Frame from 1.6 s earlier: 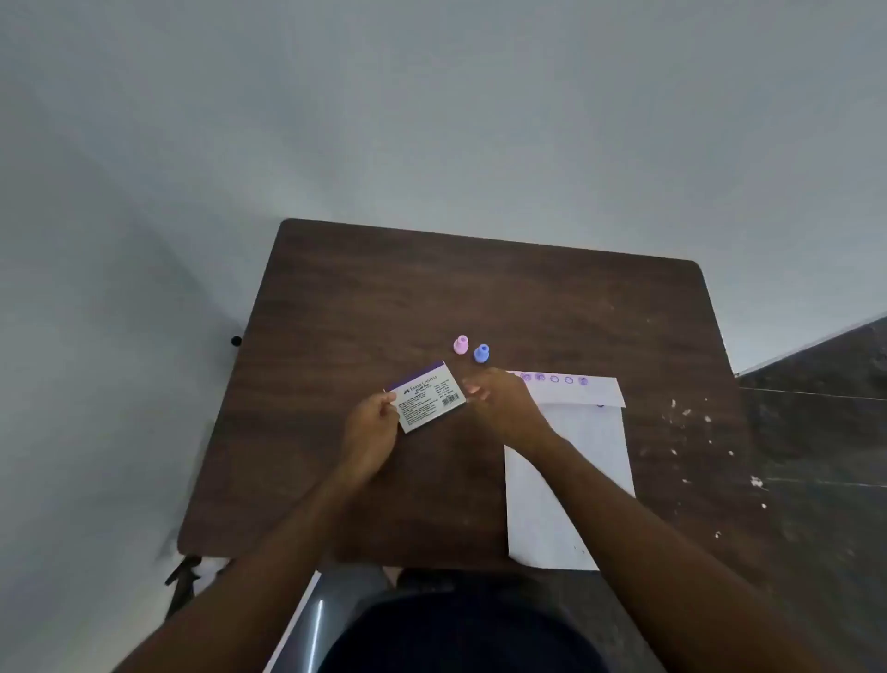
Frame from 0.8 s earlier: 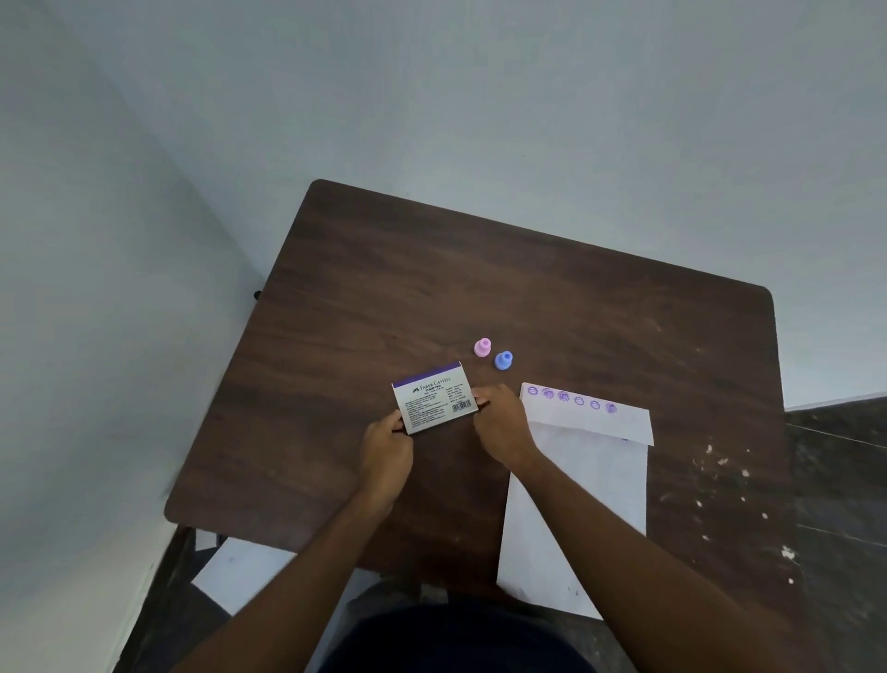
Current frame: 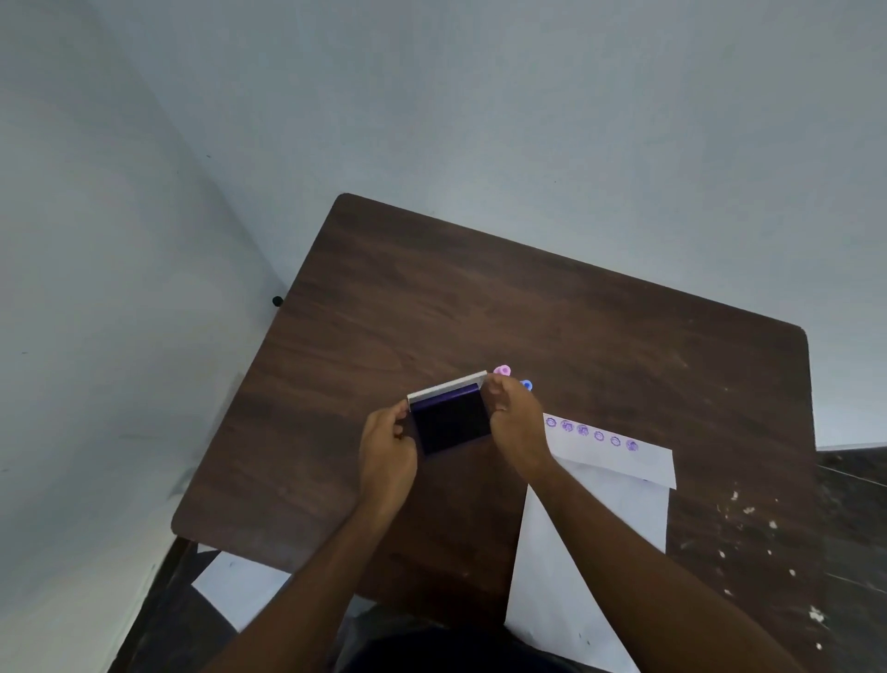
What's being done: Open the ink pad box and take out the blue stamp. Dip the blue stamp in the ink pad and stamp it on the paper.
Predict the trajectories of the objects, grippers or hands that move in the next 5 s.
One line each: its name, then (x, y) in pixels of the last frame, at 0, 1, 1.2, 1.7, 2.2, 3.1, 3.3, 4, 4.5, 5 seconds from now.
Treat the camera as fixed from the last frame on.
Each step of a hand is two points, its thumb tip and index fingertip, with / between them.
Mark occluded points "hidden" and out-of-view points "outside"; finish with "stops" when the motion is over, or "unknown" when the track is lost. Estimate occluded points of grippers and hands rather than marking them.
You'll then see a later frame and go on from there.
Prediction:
purple ink pad with white hinged lid: (450, 413) (437, 396) (437, 398) (449, 386) stops
small blue stamp: (527, 384) (527, 384) (527, 384) (527, 384) (523, 388) (534, 395) (534, 395) (547, 390) (553, 386) (559, 385)
round blue stamp cap: hidden hidden hidden hidden hidden (525, 393) (525, 394) (512, 399) (504, 406) (504, 403)
left hand: (399, 444)/(408, 405) (396, 417)/(398, 390) (396, 417)/(397, 391) (440, 401)/(457, 391) (478, 400)/(493, 388) (532, 399)/(521, 380) (534, 398)/(521, 381) (514, 405)/(499, 388) (502, 408)/(490, 391) (517, 393)/(505, 375)
right hand: (498, 396)/(487, 389) (471, 397)/(469, 372) (471, 396)/(469, 373) (515, 367)/(518, 367) (520, 383)/(524, 381) (542, 393)/(531, 385) (546, 391)/(531, 385) (558, 390)/(546, 385) (562, 387)/(544, 381) (568, 386)/(547, 382)

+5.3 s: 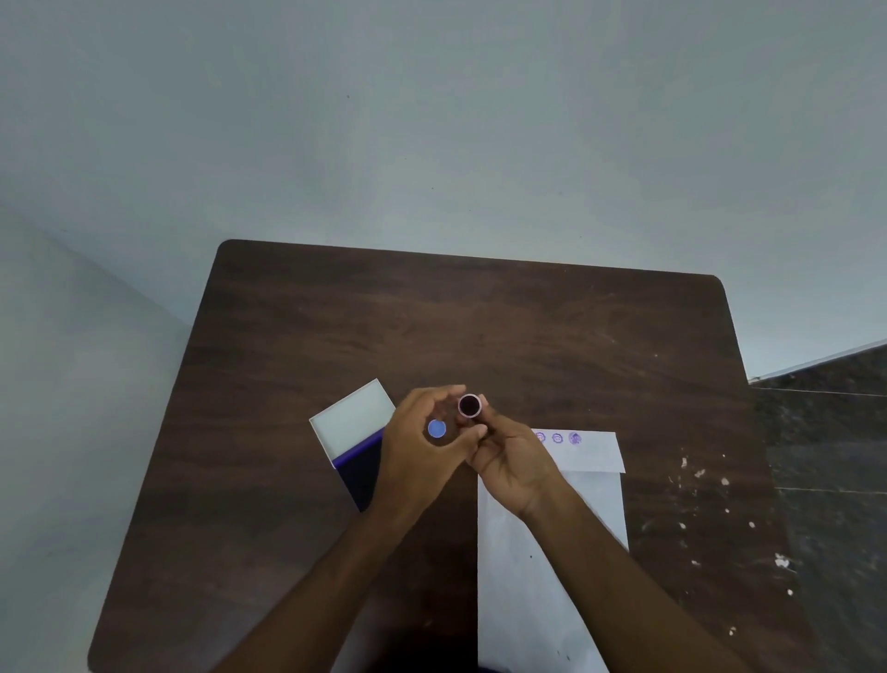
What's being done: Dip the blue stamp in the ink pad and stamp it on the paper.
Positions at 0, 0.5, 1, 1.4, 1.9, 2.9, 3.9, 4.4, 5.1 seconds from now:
small blue stamp: (470, 405) (453, 416) (410, 444) (383, 454) (379, 461) (380, 463) (379, 461) (380, 460) (415, 431)
left hand: (475, 427)/(450, 395) (457, 428)/(428, 402) (366, 486)/(351, 459) (386, 498)/(345, 446) (387, 494)/(353, 442) (387, 493)/(355, 445) (382, 483)/(352, 441) (385, 490)/(353, 443) (407, 483)/(363, 425)
right hand: (476, 404)/(456, 404) (460, 414)/(439, 413) (415, 430)/(415, 435) (378, 452)/(387, 451) (378, 488)/(386, 455) (379, 482)/(382, 451) (375, 481)/(376, 453) (379, 483)/(377, 455) (421, 430)/(403, 427)

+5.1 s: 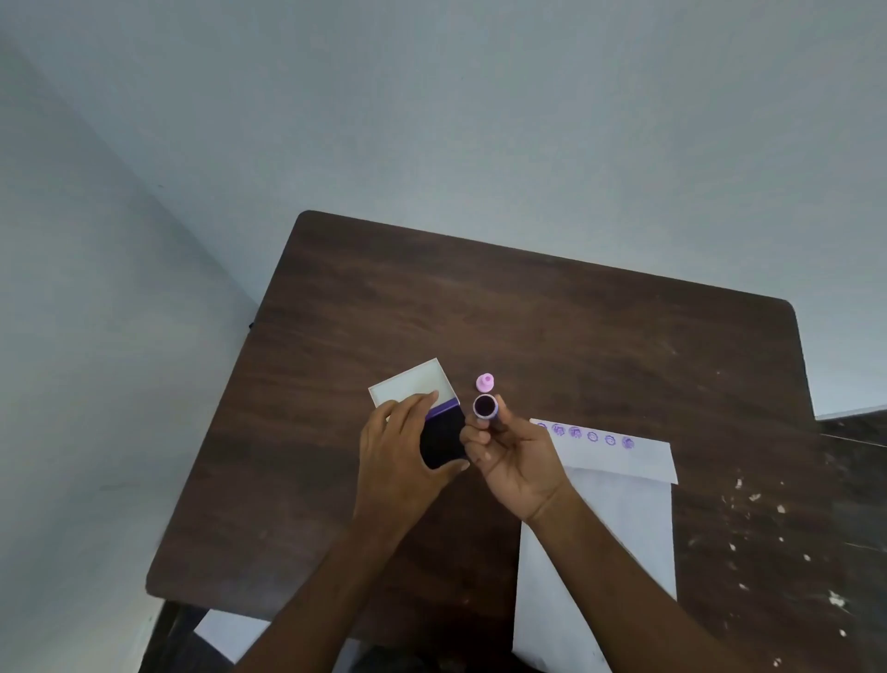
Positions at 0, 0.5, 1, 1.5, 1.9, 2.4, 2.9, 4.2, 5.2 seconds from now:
small blue stamp: (485, 407) (505, 404) (539, 402) (646, 435) (671, 452) (653, 448) (648, 450) (652, 446) (678, 452)
left hand: (467, 458)/(430, 397) (468, 434)/(459, 388) (507, 411)/(499, 405) (610, 434)/(597, 425) (647, 457)/(626, 429) (649, 459)/(630, 431) (647, 458)/(630, 435) (642, 459)/(631, 437) (656, 454)/(629, 430)
right hand: (489, 407)/(470, 402) (503, 401)/(482, 397) (547, 400)/(527, 396) (655, 433)/(641, 434) (666, 448)/(670, 456) (647, 449)/(653, 452) (644, 453)/(650, 453) (645, 444)/(649, 447) (670, 446)/(673, 448)

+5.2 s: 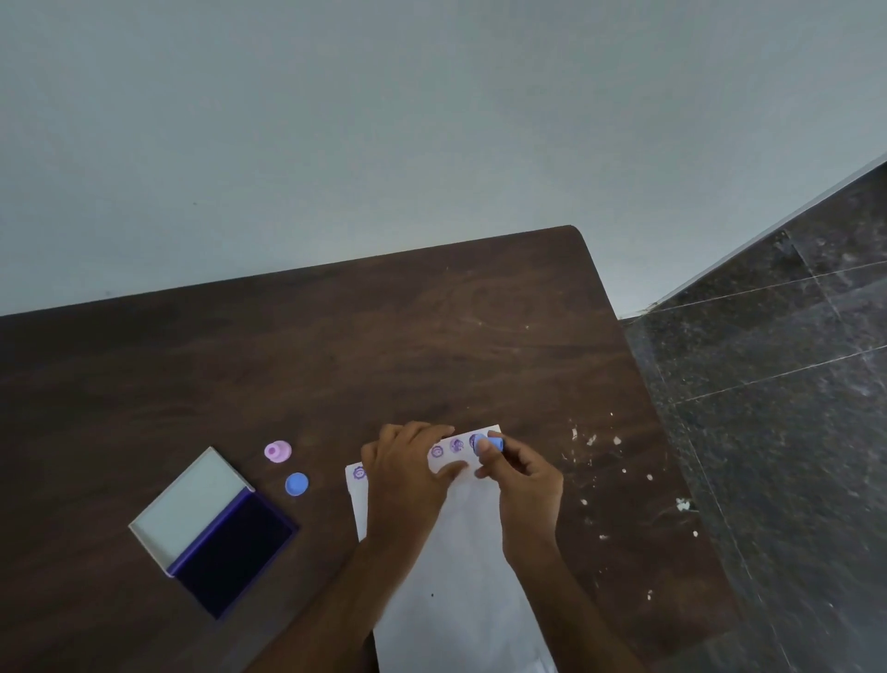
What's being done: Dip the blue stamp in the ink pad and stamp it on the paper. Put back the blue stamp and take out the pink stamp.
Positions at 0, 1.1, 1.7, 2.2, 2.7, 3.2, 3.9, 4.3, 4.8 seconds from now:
small blue stamp: (492, 444) (338, 470) (324, 470) (332, 463) (321, 472) (311, 475) (312, 471) (312, 468) (302, 471)
round blue stamp cap: (297, 484) (297, 484) (294, 484) (288, 475) (277, 491) (269, 467) (309, 471) (310, 466) (300, 471)
left hand: (468, 459)/(443, 438) (288, 515)/(274, 503) (304, 485)/(280, 478) (290, 478)/(274, 471) (288, 495)/(277, 466) (269, 479)/(267, 466) (297, 477)/(300, 444) (289, 488)/(283, 468) (289, 492)/(283, 469)
right hand: (481, 444)/(490, 440) (348, 469)/(336, 470) (336, 474)/(324, 473) (342, 468)/(332, 465) (334, 475)/(321, 474) (323, 470)/(314, 472) (321, 464)/(313, 461) (320, 460)/(313, 457) (311, 467)/(310, 455)

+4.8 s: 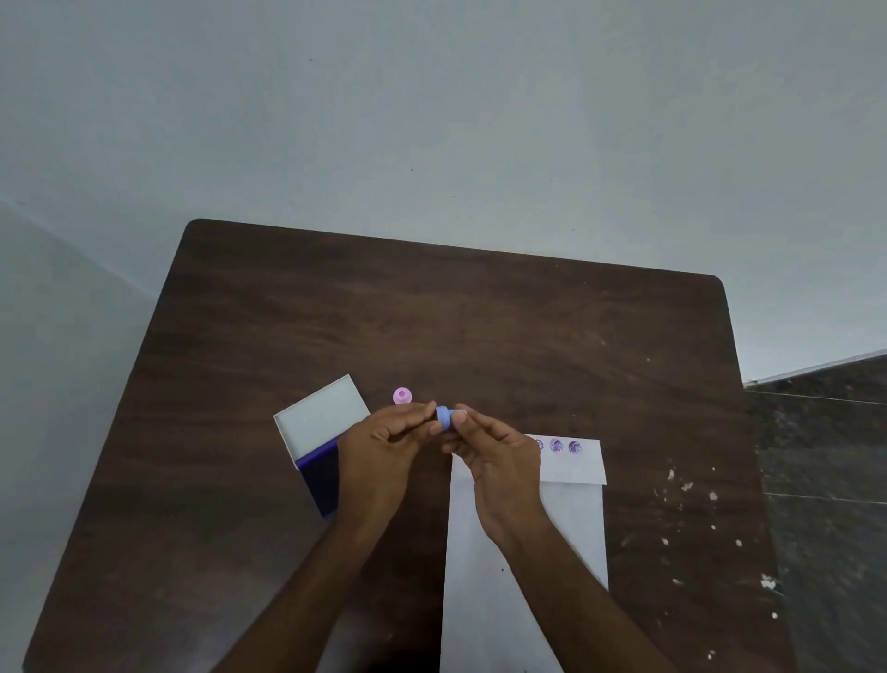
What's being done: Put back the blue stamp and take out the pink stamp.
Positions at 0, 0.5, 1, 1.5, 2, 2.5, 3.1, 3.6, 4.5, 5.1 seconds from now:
small pink stamp: (402, 395) (402, 395) (402, 395) (402, 395) (399, 397) (431, 408) (455, 430) (466, 424) (468, 414) (465, 411)
round pink stamp cap: hidden hidden hidden hidden hidden (424, 409) (446, 431) (418, 437) (398, 404) (394, 406)
left hand: (425, 432)/(420, 412) (437, 417)/(425, 386) (396, 433)/(385, 415) (398, 423)/(384, 409) (376, 414)/(372, 407) (433, 418)/(417, 388) (459, 440)/(436, 414) (430, 450)/(414, 423) (398, 400)/(389, 389) (398, 413)/(385, 386)
right hand: (461, 416)/(456, 406) (468, 412)/(457, 406) (435, 412)/(445, 400) (411, 417)/(436, 391) (392, 395)/(398, 390) (444, 409)/(432, 399) (469, 421)/(446, 411) (478, 415)/(448, 418) (474, 414)/(446, 406) (469, 410)/(441, 403)

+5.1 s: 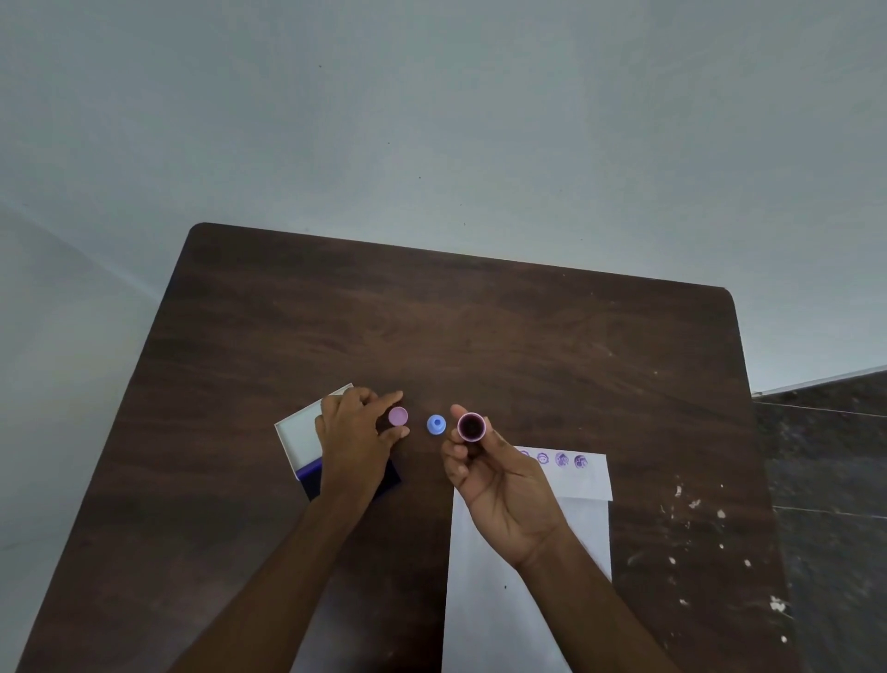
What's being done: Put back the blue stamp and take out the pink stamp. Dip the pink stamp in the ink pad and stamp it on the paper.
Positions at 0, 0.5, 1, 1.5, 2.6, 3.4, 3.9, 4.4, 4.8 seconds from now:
purple ink pad with white hinged lid: (312, 441) (312, 441) (312, 441) (312, 441) (329, 450) (329, 448) (325, 446) stops
small pink stamp: (471, 426) (456, 445) (418, 478) (357, 474) (348, 477) (345, 477) (347, 476) (415, 462) (485, 474)
left hand: (401, 424)/(388, 396) (465, 479)/(425, 431) (424, 501)/(393, 464) (350, 509)/(325, 471) (351, 508)/(312, 458) (353, 507)/(313, 459) (355, 509)/(315, 457) (399, 506)/(359, 437) (451, 501)/(421, 442)
right hand: (476, 425)/(446, 416) (466, 445)/(441, 431) (427, 478)/(396, 463) (371, 471)/(357, 472) (339, 474)/(364, 461) (338, 483)/(362, 463) (336, 483)/(365, 464) (420, 461)/(407, 454) (481, 468)/(465, 468)

